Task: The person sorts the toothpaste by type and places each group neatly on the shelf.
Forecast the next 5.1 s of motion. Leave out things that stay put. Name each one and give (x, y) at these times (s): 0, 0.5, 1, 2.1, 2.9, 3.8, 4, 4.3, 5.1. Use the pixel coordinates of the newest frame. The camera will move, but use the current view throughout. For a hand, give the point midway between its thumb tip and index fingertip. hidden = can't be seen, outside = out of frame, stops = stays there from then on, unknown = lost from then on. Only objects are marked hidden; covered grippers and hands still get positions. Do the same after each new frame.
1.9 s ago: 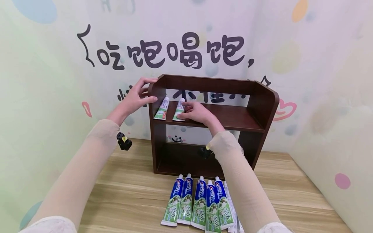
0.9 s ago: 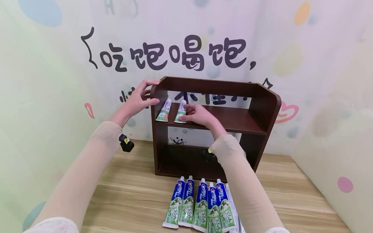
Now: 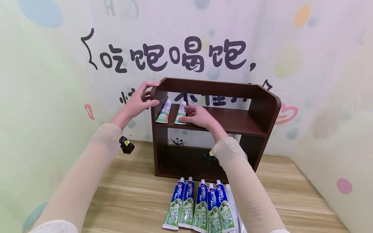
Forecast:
right hand: (181, 112) (187, 105) (195, 110) (217, 150) (241, 178) (247, 195) (247, 197) stops

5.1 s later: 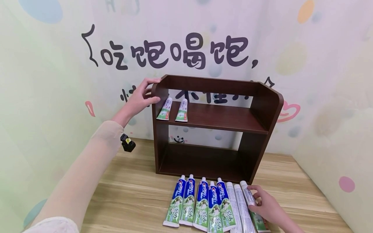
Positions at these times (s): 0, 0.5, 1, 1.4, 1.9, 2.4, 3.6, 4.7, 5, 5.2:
white and green toothpaste tube: (252, 206) (252, 207) (252, 207) (252, 208) (252, 208) (252, 208) (242, 196) (221, 175) (215, 167) (212, 163)
right hand: (246, 197) (247, 200) (245, 200) (246, 201) (246, 200) (246, 198) (237, 185) (218, 165) (213, 158) (210, 152)

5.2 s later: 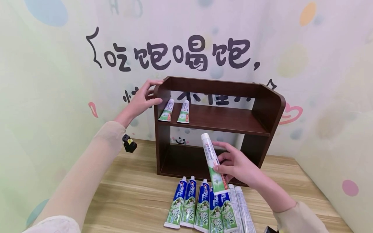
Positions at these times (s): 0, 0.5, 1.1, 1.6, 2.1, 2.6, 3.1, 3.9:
white and green toothpaste tube: (213, 164) (210, 149) (207, 126) (206, 111) (203, 103) (204, 104) (204, 105) (203, 112)
right hand: (212, 154) (209, 140) (207, 118) (207, 104) (205, 97) (206, 98) (205, 101) (202, 109)

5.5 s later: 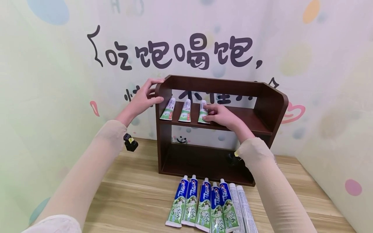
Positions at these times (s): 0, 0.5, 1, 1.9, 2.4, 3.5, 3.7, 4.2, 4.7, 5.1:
right hand: (202, 111) (202, 111) (203, 112) (213, 106) (221, 119) (233, 153) (234, 157) (237, 163) (238, 171) (239, 176)

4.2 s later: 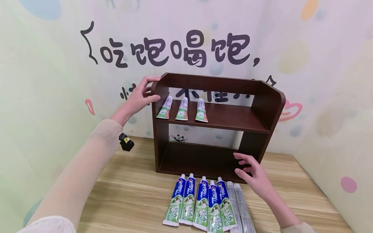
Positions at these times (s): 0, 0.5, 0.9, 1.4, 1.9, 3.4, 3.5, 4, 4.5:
white and green toothpaste tube: (242, 208) (242, 208) (242, 208) (242, 208) (243, 208) (251, 208) stops
right hand: (234, 161) (235, 170) (237, 175) (238, 183) (237, 194) (247, 196) (248, 196) (247, 198) (247, 201)

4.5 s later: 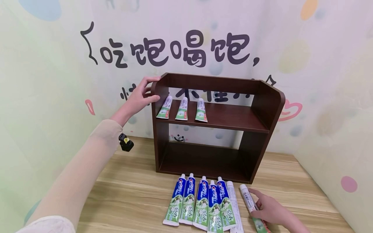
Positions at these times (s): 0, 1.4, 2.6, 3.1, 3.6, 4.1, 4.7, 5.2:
white and green toothpaste tube: (253, 209) (248, 200) (246, 178) (244, 162) (241, 148) (238, 131) (233, 112) (227, 105)
right hand: (247, 201) (243, 188) (241, 165) (240, 151) (238, 138) (236, 121) (232, 104) (228, 97)

